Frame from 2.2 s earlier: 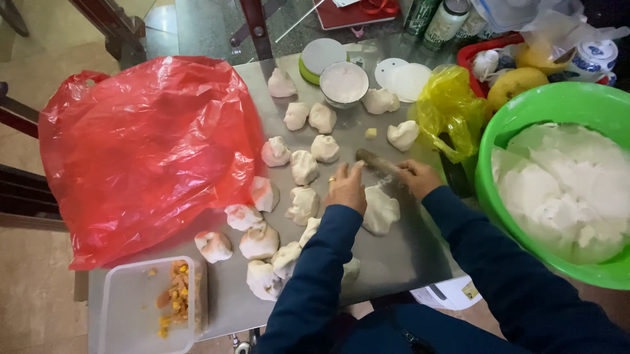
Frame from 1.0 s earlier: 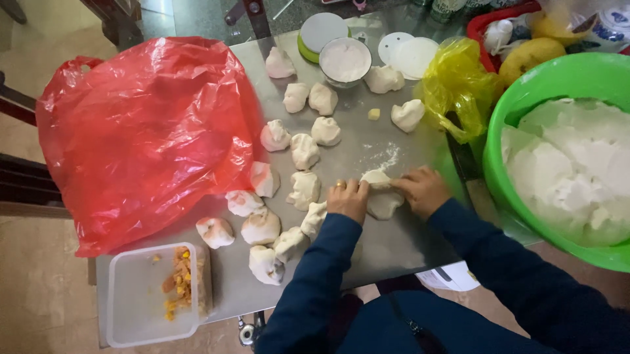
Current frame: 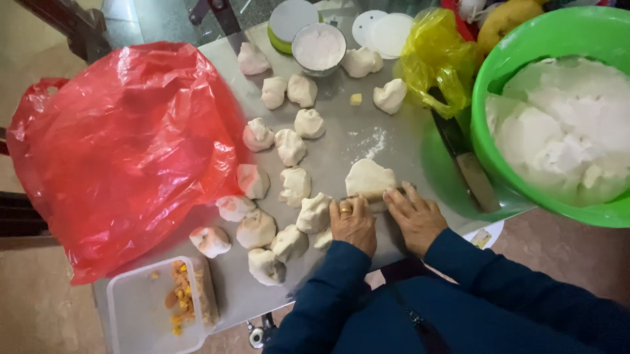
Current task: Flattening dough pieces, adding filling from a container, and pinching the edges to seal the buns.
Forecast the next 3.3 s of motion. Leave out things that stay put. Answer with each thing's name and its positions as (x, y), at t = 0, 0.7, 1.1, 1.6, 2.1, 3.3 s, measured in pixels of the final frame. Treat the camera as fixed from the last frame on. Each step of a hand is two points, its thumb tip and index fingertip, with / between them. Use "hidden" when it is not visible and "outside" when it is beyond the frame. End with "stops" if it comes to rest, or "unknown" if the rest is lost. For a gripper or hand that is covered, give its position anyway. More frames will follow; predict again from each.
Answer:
wooden rolling pin: (377, 199) (382, 206) (384, 213) (380, 220) (375, 191) (405, 168)
flattened dough piece: (370, 183) (372, 185) (374, 187) (371, 189) (376, 181) (391, 183)
left hand: (376, 218)/(363, 197) (384, 226)/(370, 204) (394, 242)/(376, 217) (386, 244)/(376, 223) (374, 202)/(370, 177) (397, 141)/(396, 103)
right hand: (403, 221)/(386, 201) (408, 235)/(389, 209) (413, 238)/(398, 213) (403, 234)/(393, 218) (383, 216)/(377, 193) (411, 182)/(419, 159)

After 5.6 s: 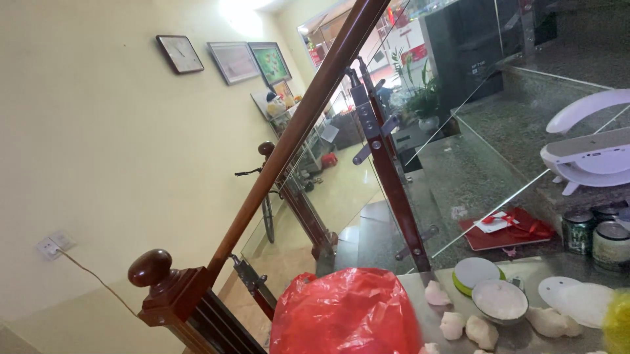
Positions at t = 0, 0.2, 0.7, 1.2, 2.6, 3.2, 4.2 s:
left hand: (407, 220)/(402, 220) (403, 232)/(398, 230) outside outside outside outside outside
right hand: (546, 51)/(529, 35) (477, 129)/(463, 113) outside outside outside outside outside

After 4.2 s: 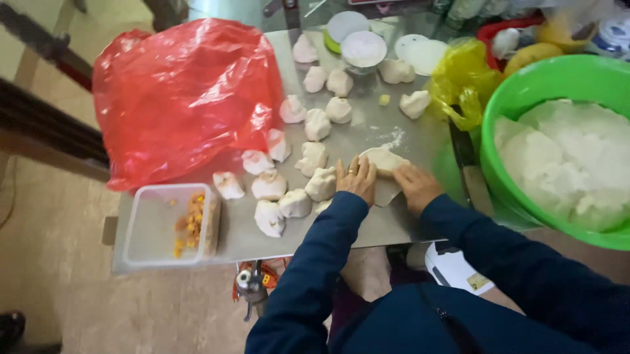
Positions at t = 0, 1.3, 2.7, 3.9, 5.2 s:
wooden rolling pin: (384, 173) (376, 203) (407, 172) (380, 164) (398, 198)
left hand: (370, 185)/(373, 166) (366, 217)/(371, 190) (419, 173)/(423, 140) (373, 192)/(372, 165) (389, 213)/(393, 198)
right hand: (403, 186)/(392, 172) (385, 222)/(384, 207) (407, 179)/(426, 156) (392, 166)/(382, 158) (418, 206)/(403, 193)

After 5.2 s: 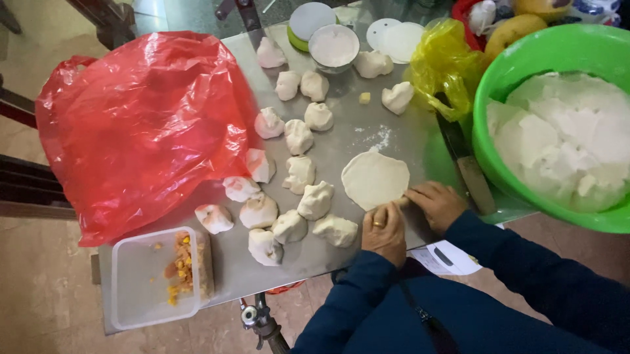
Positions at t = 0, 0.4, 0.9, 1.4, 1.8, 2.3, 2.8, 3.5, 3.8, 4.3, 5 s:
wooden rolling pin: (403, 202) (403, 198) (379, 165) (386, 149) (378, 139) (363, 165) (337, 151) (369, 185) (359, 195) (356, 197) (362, 214)
flattened dough piece: (375, 179) (375, 179) (373, 168) (384, 176) (384, 176) (374, 173) (380, 183) (379, 167) (376, 172) stops
left hand: (396, 222)/(399, 206) (392, 219)/(395, 199) (392, 195)/(371, 164) (391, 147)/(369, 123) (368, 131)/(355, 101) (392, 205)/(361, 172) (365, 176)/(327, 153) (370, 202)/(362, 174) (353, 196)/(350, 178) (349, 202)/(350, 175) (356, 216)/(355, 200)
right hand: (422, 203)/(405, 192) (415, 195)/(411, 187) (386, 173)/(387, 164) (389, 139)/(394, 136) (394, 143)/(392, 131) (371, 164)/(369, 156) (336, 151)/(335, 145) (375, 196)/(367, 181) (364, 207)/(366, 209) (369, 208)/(364, 197) (366, 223)/(363, 220)

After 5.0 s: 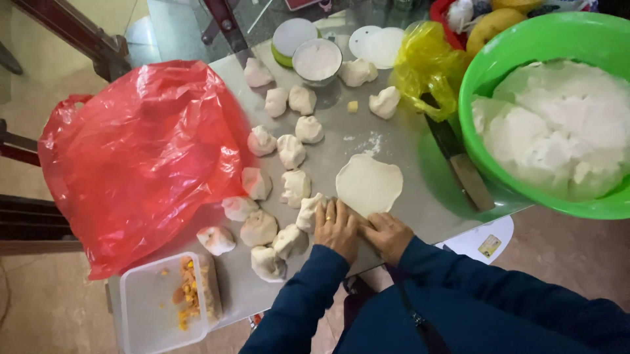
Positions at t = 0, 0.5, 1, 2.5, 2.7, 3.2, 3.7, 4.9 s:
wooden rolling pin: (360, 223) (384, 175) (403, 161) (392, 201) (396, 206) (419, 166) hidden (432, 140)
left hand: (354, 225)/(352, 210) (391, 190)/(378, 161) (413, 153)/(417, 121) (387, 223)/(386, 200) (392, 229)/(395, 212) (378, 209)/(380, 203) (275, 49)/(275, 54) (358, 179)/(350, 179)
right hand: (365, 231)/(362, 228) (391, 184)/(384, 174) (415, 177)/(416, 151) (409, 215)/(396, 201) (414, 219)/(401, 204) (425, 179)/(428, 162) (350, 97)/(359, 101) (373, 184)/(378, 171)

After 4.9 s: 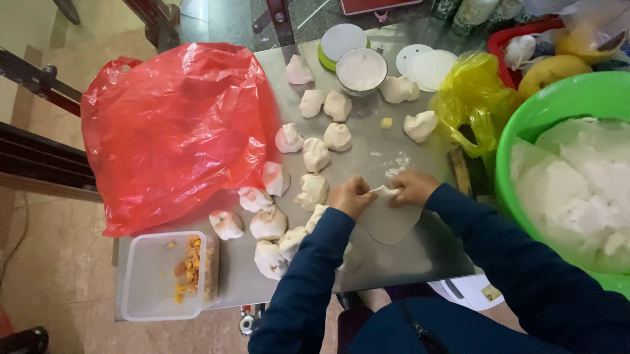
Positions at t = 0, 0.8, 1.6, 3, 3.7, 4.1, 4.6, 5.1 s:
flattened dough piece: (387, 211) (390, 224) (281, 342) outside outside outside outside outside
clear plastic container of filling: (169, 275) (169, 275) (178, 267) (196, 244) stops
left hand: (376, 195)/(367, 192) (322, 183)/(374, 163) (268, 343)/(279, 307) outside outside outside outside outside/(185, 351)
right hand: (389, 203)/(396, 191) (397, 229)/(387, 207) (195, 257)/(199, 253) (204, 254)/(198, 253) (205, 253)/(202, 255) (209, 244)/(190, 249) (214, 259)/(192, 266) (208, 253)/(199, 255)

